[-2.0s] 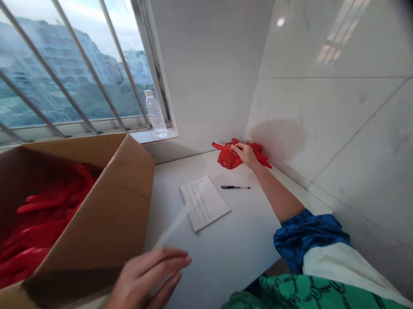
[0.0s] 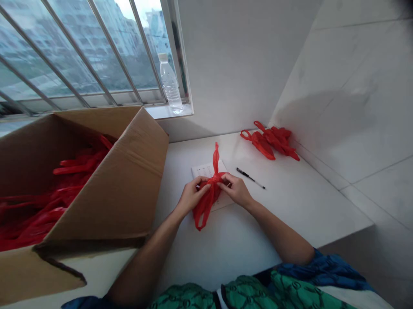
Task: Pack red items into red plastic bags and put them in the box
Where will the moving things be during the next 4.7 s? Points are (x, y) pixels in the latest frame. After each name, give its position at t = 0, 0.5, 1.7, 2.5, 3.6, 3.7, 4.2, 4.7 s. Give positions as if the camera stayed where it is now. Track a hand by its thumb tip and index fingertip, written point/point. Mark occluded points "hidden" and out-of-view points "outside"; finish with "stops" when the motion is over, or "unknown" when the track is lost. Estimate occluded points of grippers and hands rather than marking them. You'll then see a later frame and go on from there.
left hand: (211, 185)/(211, 183) (206, 183)/(210, 190) (212, 192)/(211, 179) (205, 183)/(207, 177) (195, 174)/(203, 174) (195, 175)/(204, 174) (199, 176)/(209, 178) (200, 178)/(207, 180)
right hand: (217, 183)/(219, 185) (219, 183)/(224, 182) (209, 190)/(211, 176) (241, 165)/(234, 164) (221, 179)/(219, 175) (221, 180)/(218, 175) (223, 177)/(220, 174) (225, 174)/(222, 173)

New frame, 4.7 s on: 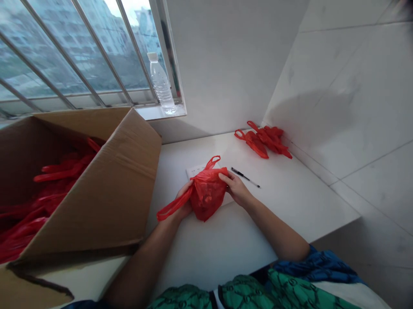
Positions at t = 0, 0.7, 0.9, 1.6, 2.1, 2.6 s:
right hand: (220, 175)/(217, 175) (220, 175)/(213, 174) (217, 179)/(216, 174) (218, 178)/(218, 177) (222, 172)/(213, 176) (215, 190)/(209, 185)

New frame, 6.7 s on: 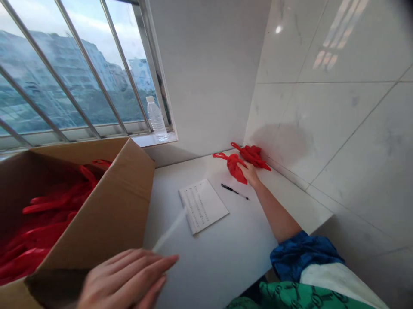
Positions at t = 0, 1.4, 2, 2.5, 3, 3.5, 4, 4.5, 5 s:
knotted red plastic bag with items: (236, 167) (195, 202) (192, 209) (196, 212) (198, 206) stops
right hand: (238, 163)/(236, 163) (207, 198)/(205, 189) (200, 204)/(198, 193) (201, 204)/(200, 197) (212, 199)/(207, 194) (204, 205)/(204, 196) (200, 207)/(198, 193) (199, 208)/(198, 194) unknown

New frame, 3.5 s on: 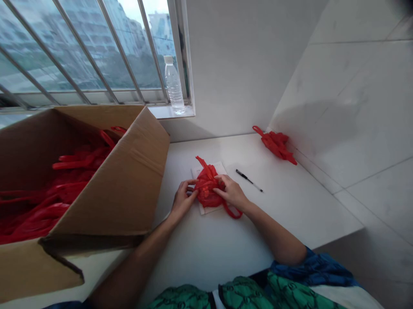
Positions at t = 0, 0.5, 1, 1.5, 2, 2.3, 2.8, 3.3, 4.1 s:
left hand: (198, 189)/(198, 183) (208, 192)/(209, 177) (207, 192)/(208, 178) (208, 192)/(207, 178) (192, 182)/(193, 177) (204, 185)/(204, 180) (208, 186)/(206, 181) (206, 187)/(207, 180) (204, 186)/(201, 184)

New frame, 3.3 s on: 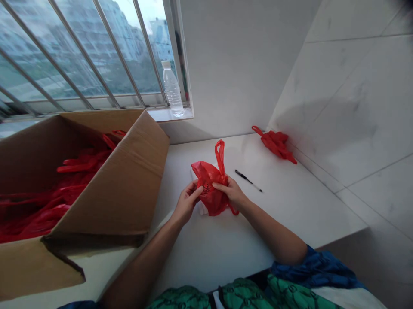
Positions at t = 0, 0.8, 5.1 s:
right hand: (214, 184)/(215, 178) (215, 185)/(214, 180) (215, 196)/(212, 191)

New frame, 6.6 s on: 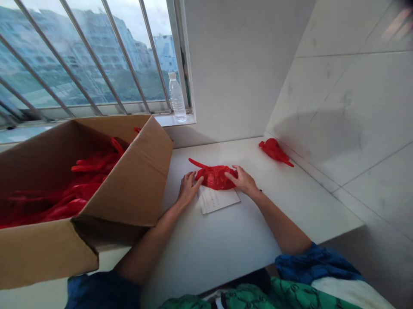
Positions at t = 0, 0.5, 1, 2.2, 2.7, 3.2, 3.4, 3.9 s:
knotted red plastic bag with items: (216, 178) (212, 177) (203, 166) (212, 179) (211, 180) (219, 175) (214, 183) (218, 184)
left hand: (201, 179)/(197, 174) (202, 177)/(198, 175) (203, 182)/(198, 177) (199, 174)/(204, 178) (194, 174)/(201, 177) (203, 177)/(202, 178) (213, 182)/(211, 178) (208, 180)/(208, 177)
right hand: (226, 175)/(232, 167) (225, 178)/(224, 170) (227, 174)/(227, 167) (222, 176)/(219, 181) (223, 178)/(219, 178) (222, 179)/(221, 176) (220, 181)/(214, 185) (225, 179)/(227, 179)

